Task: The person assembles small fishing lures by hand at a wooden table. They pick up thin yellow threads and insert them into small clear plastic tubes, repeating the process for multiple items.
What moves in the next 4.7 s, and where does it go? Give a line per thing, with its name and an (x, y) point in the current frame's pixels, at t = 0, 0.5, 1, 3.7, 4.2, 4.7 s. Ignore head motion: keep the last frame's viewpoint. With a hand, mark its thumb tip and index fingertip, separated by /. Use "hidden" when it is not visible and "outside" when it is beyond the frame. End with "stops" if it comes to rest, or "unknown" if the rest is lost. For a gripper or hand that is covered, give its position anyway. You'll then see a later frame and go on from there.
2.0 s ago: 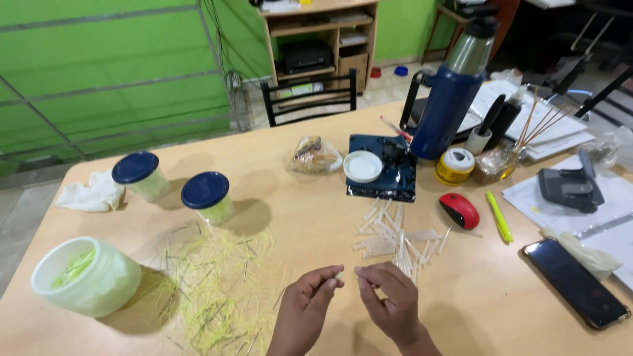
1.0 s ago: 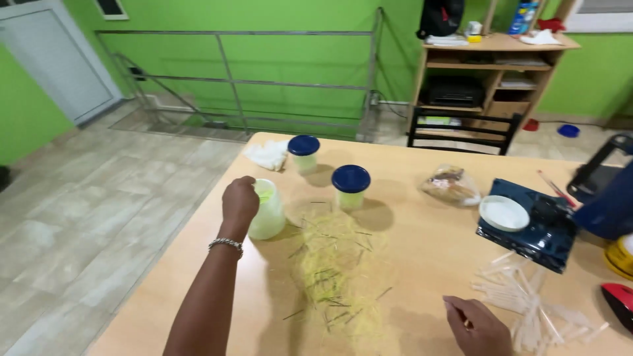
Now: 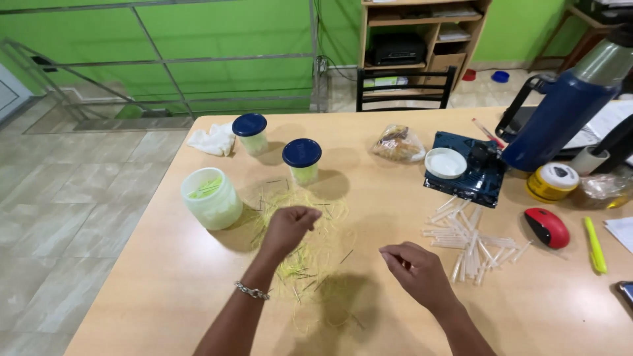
yellow thread with needle: (318, 218) (339, 197) (379, 227) (388, 261) (383, 269) (379, 268)
left hand: (321, 214)/(313, 227) (322, 182)/(327, 178) (235, 126)/(244, 123) (383, 271)/(386, 273) (374, 274)/(380, 274) (369, 264)/(374, 257)
right hand: (387, 258)/(382, 255) (352, 214)/(348, 213) (378, 229)/(376, 225) (400, 256)/(395, 259) (396, 264)/(389, 264) (384, 271)/(389, 276)

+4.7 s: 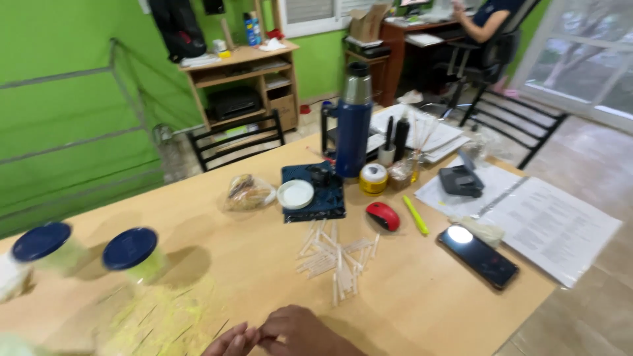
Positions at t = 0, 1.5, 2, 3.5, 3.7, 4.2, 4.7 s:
left hand: (243, 336)/(250, 323) (249, 342)/(250, 327) (241, 351)/(246, 328) (242, 348)/(244, 326) (239, 348)/(247, 326) (249, 345)/(253, 333) (263, 354)/(270, 342)
right hand: (258, 337)/(265, 339) (267, 340)/(255, 318) (267, 332)/(258, 332) (268, 341)/(267, 349) (279, 330)/(278, 338) (267, 324)/(265, 302) (264, 326)/(255, 333)

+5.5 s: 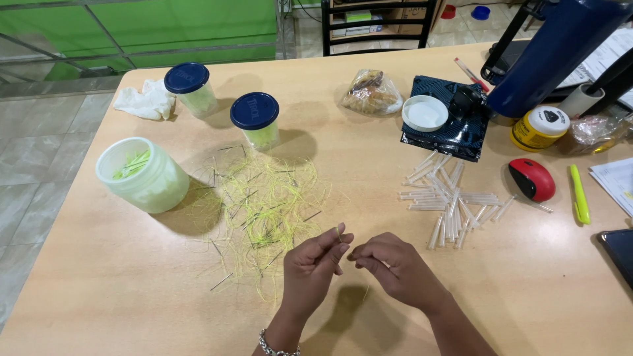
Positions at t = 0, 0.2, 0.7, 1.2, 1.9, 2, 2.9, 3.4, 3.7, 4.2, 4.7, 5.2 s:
yellow thread with needle: (341, 240) (352, 238) (345, 237) (359, 252) (333, 232) (333, 229) (357, 252) (353, 256) (336, 235) (354, 238) (344, 237) (355, 236)
left hand: (346, 248)/(345, 228) (343, 247)/(354, 233) (350, 249)/(352, 235) (360, 267)/(367, 250) (342, 240)/(337, 218) (342, 244)/(340, 222) (358, 262)/(363, 248) (348, 268)/(359, 252) (338, 255)/(334, 227) (353, 260)/(356, 238) (344, 257)/(348, 239) (339, 263)/(334, 239)
right hand: (361, 259)/(354, 261) (375, 255)/(366, 261) (436, 216)/(439, 196) (369, 245)/(358, 239) (358, 259)/(350, 264) (360, 261)/(352, 268) (376, 241)/(360, 233) (364, 247)/(358, 242) (363, 255)/(358, 259) (364, 250)/(372, 258) (393, 236)/(386, 233) (361, 274)/(355, 258)

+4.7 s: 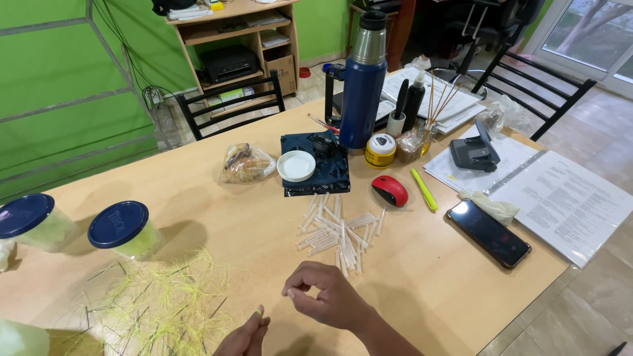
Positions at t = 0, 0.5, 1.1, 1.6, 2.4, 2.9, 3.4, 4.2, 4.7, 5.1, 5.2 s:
yellow thread with needle: (260, 311) (266, 308) (274, 302) (280, 286) (270, 292) (302, 266) (354, 222) (314, 254) (309, 261) stops
small clear plastic tube: hidden hidden hidden hidden hidden hidden (328, 231) (304, 257) (304, 264) stops
left hand: (267, 333)/(265, 312) (267, 341)/(254, 317) (274, 310)/(269, 298) (274, 292)/(275, 290) (272, 296)/(279, 296) (302, 265)/(304, 267) (324, 234)/(328, 234) (293, 265)/(303, 256) (299, 268)/(309, 258) stops
right hand: (289, 296)/(283, 296) (276, 348)/(265, 335) (280, 293)/(280, 298) (290, 278)/(289, 281) (286, 295)/(272, 286) (313, 259)/(305, 261) (362, 219)/(362, 220) (328, 248)/(324, 248) (321, 254)/(318, 254) stops

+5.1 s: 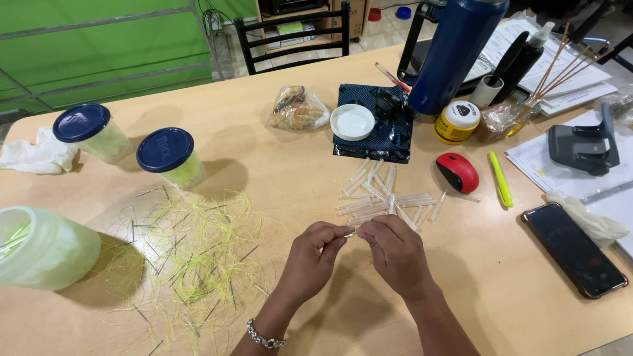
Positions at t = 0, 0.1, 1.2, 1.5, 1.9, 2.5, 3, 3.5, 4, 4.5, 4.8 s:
yellow thread with needle: (353, 234) (353, 234) (352, 233) (353, 236) (353, 237) (357, 238) (350, 235) (282, 229) hidden hidden hidden
small clear plastic tube: (348, 235) (349, 235) (344, 235) (350, 237) (350, 237) (354, 238) (348, 235) (280, 229) hidden hidden hidden
left hand: (342, 239)/(355, 229) (343, 239)/(355, 229) (335, 239)/(336, 226) (338, 242)/(345, 240) (340, 241)/(344, 240) (345, 243)/(348, 241) (341, 241)/(342, 234) (272, 238)/(271, 222) (77, 215)/(82, 199) (40, 225)/(44, 231) (209, 260)/(201, 236)
right hand: (366, 230)/(363, 228) (365, 230)/(362, 228) (365, 240)/(360, 224) (367, 236)/(359, 232) (361, 244)/(357, 229) (362, 241)/(365, 231) (381, 232)/(379, 219) (550, 252)/(551, 258) (350, 249)/(347, 238) (345, 245)/(339, 236) (326, 252)/(319, 247)

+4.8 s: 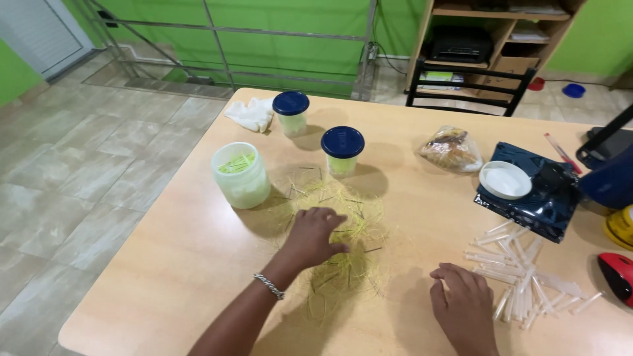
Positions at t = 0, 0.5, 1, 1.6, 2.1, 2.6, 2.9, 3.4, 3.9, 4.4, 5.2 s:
yellow thread with needle: hidden (335, 199) (390, 183) (455, 177) (422, 250) (444, 291) (438, 284) (443, 298) (439, 323) (386, 289) (424, 289)
left hand: (343, 240)/(342, 219) (342, 200)/(343, 206) (340, 217)/(336, 201) (322, 215)/(309, 187) (392, 263)/(377, 229) (402, 253)/(403, 242) (409, 278)/(408, 283) (424, 307)/(427, 306) (418, 323)/(420, 325) (361, 267)/(361, 266) (419, 301)/(420, 306)
right hand: (439, 285)/(432, 277) (399, 241)/(401, 219) (416, 182)/(414, 175) (509, 167)/(503, 154) (452, 251)/(448, 236) (456, 273)/(452, 260) (463, 272)/(459, 258) (490, 270)/(488, 257) (500, 271)/(494, 257) outside (441, 282)/(438, 273)

